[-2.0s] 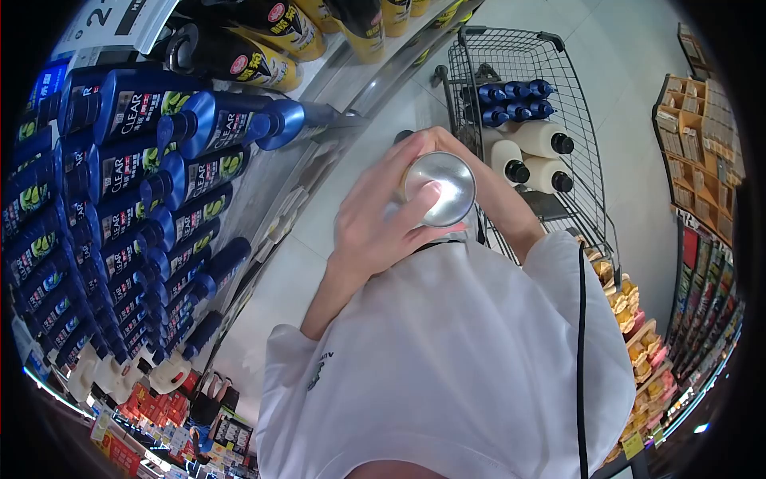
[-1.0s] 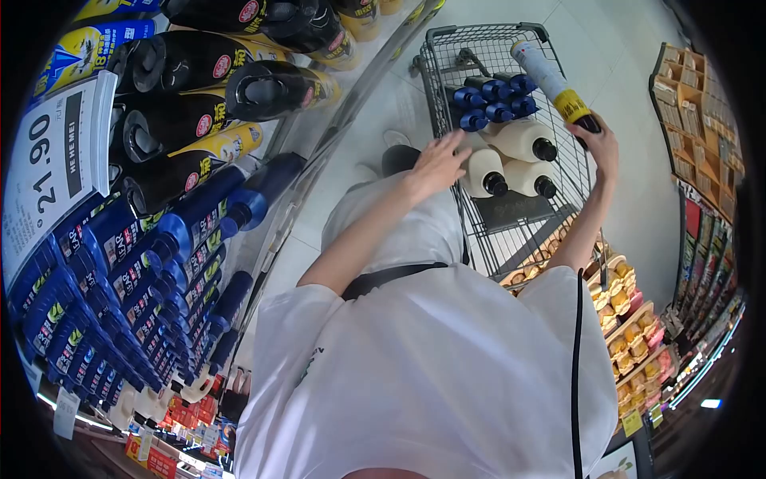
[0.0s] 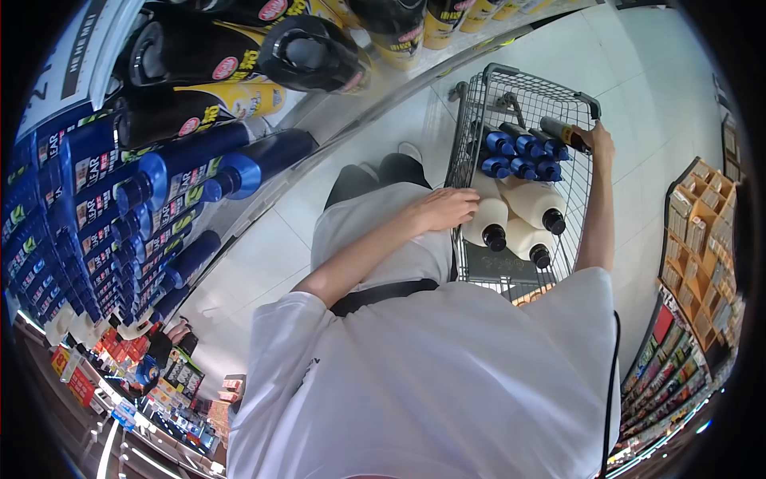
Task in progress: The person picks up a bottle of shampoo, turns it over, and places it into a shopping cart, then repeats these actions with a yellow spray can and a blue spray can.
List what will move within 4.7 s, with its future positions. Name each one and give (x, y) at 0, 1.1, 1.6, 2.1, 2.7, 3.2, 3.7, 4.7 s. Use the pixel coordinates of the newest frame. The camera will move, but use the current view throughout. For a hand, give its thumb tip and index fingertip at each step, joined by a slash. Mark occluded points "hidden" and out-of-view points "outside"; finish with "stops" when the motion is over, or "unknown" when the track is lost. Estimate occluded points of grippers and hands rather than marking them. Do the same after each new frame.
yellow spray can with black cap: (316, 56) (351, 77) (401, 153) (425, 201) (435, 200) (406, 208) (400, 208) (459, 198)
left hand: (469, 217)/(473, 211) (317, 139)/(311, 130) (353, 184)/(411, 181) (400, 230)/(440, 254) (410, 223)/(450, 246) (367, 214)/(428, 237) (367, 224)/(435, 255) (411, 228)/(452, 238)
right hand: (572, 126)/(596, 125) (302, 137)/(271, 49) (304, 165)/(373, 36) (440, 133)/(451, 100) (471, 140)/(483, 114) (414, 168)/(461, 113) (414, 142)/(390, 116) (503, 139)/(529, 116)

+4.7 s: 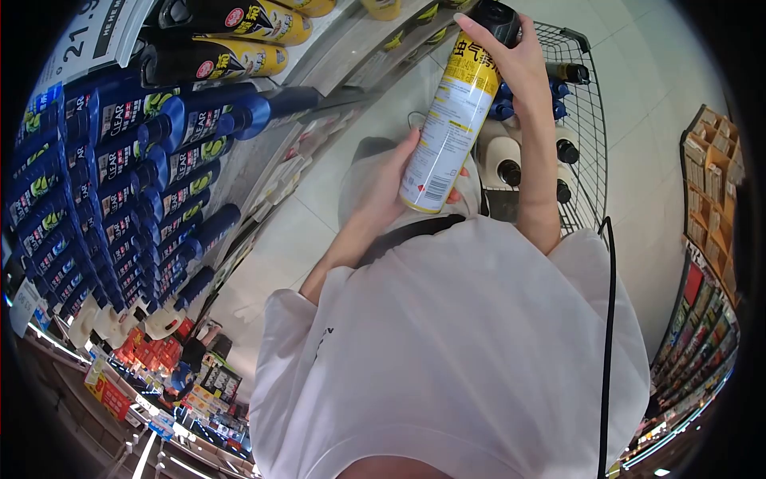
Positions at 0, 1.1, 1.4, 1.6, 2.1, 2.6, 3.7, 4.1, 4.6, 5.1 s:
yellow spray can with black cap: (457, 110) (442, 87) (411, 99) (394, 115) (376, 148) (394, 173) (506, 107) (569, 72) (543, 64) (539, 70)
left hand: (411, 127)/(456, 141) (354, 153)/(322, 95) (329, 169)/(295, 114) (307, 182)/(276, 124) (282, 234)/(239, 157) (348, 240)/(298, 171) (444, 143)/(439, 106) (487, 78)/(483, 53) (474, 144)/(478, 138) (461, 88)/(462, 81)
right hand: (462, 16)/(490, 10) (522, 32)/(525, 40) (493, 39)/(501, 48) (479, 61)/(484, 71) (450, 161)/(452, 126) (420, 86)/(412, 114) (573, 76)/(560, 88) (633, 80)/(633, 80) (539, 63)/(555, 53) (536, 67)/(555, 59)

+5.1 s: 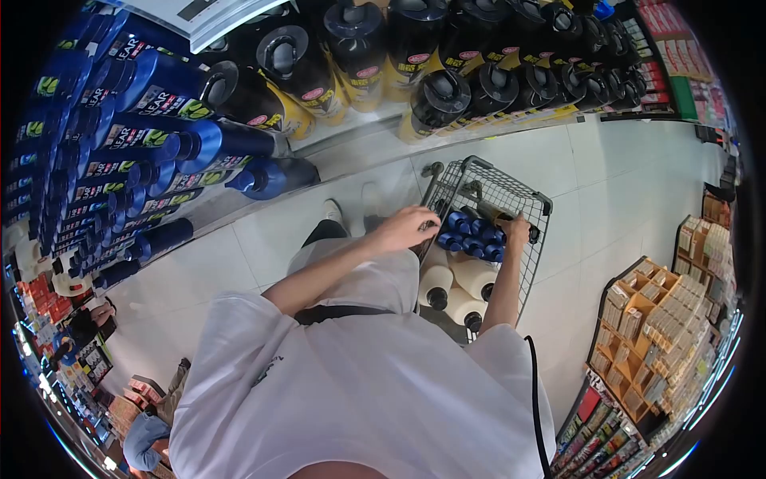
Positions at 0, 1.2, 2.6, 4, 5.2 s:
yellow spray can with black cap: (303, 75) (327, 137) (366, 179) (406, 195) (401, 209)
left hand: (435, 232)/(438, 224) (330, 164)/(350, 166) (376, 242)/(411, 283) (360, 203)/(404, 222) (386, 232)/(401, 272)
right hand: (499, 219)/(517, 217) (311, 169)/(306, 113) (432, 108)/(333, 102) (429, 159)/(451, 148) (469, 162)/(454, 134)

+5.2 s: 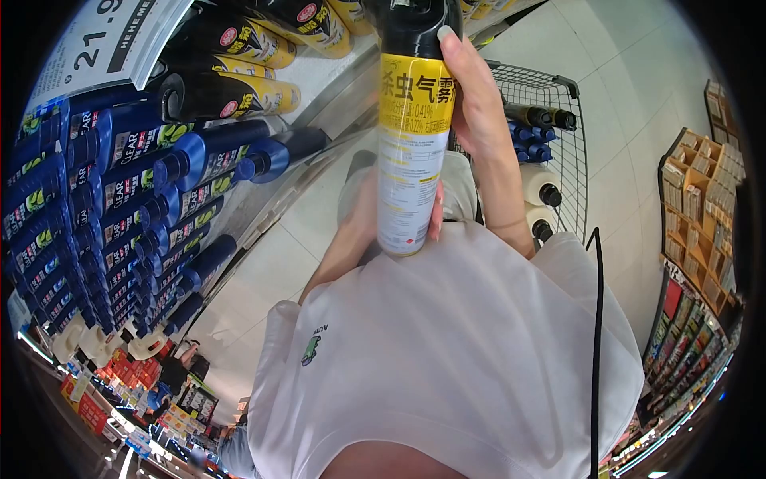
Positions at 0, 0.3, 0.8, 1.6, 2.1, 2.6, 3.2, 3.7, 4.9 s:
yellow spray can with black cap: (413, 129) (451, 131) (455, 117) (432, 117) (429, 120) (424, 135) (416, 129) (415, 130) (529, 88)
left hand: (402, 155)/(436, 193) (373, 142)/(438, 162) (366, 170)/(370, 114) (371, 158)/(349, 109) (380, 155)/(349, 110) (422, 168)/(375, 99) (421, 157)/(397, 120) (428, 154)/(406, 114) (451, 187)/(474, 168)
right hand: (443, 37)/(417, 22) (505, 51)/(497, 33) (543, 68)/(529, 73) (515, 77)/(526, 95) (503, 83)/(510, 99) (489, 137)/(468, 119) (417, 169)/(413, 125) (413, 165)/(416, 120) (541, 94)/(553, 83)

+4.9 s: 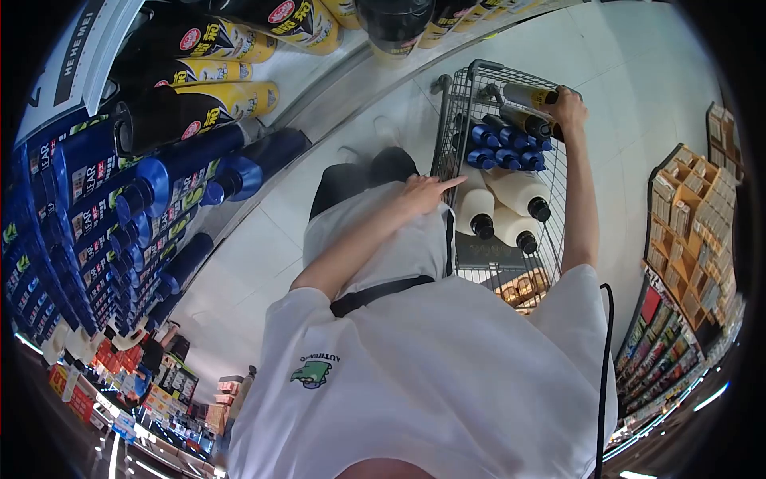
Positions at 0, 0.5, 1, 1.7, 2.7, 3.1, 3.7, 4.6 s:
wire shopping cart: (505, 177) (505, 177) (505, 177) (481, 206) (488, 205) (492, 206) (495, 199) (516, 164)
left hand: (437, 195)/(464, 178) (435, 200)/(463, 174) (436, 206)/(461, 175) (439, 239)/(456, 218) (432, 257)/(442, 225) (448, 259)/(441, 228) (443, 244)/(440, 227) (379, 112)/(371, 92)
right hand: (544, 105)/(558, 95) (542, 113)/(559, 105) (518, 109)/(527, 101) (438, 182)/(460, 155) (439, 180)/(467, 152) (438, 180)/(468, 152) (437, 181)/(468, 151) (451, 162)/(470, 143)

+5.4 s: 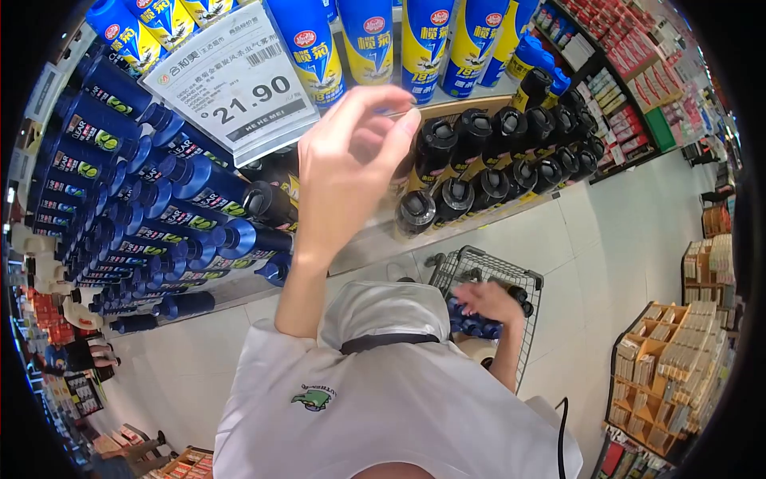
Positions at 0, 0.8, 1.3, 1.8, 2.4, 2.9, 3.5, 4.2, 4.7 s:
blue and yellow spray can: (427, 46) (370, 40) (352, 94) (317, 323) (315, 353) (315, 354) (323, 351) (334, 343) (323, 355)
left hand: (405, 119)/(400, 104) (376, 83)/(367, 55) (328, 109)/(303, 74) (301, 300)/(348, 302) (293, 354)/(328, 362) (300, 358)/(327, 366) (307, 354)/(337, 366) (308, 348)/(337, 350) (311, 361)/(334, 394)
right hand: (462, 294)/(455, 295) outside unknown

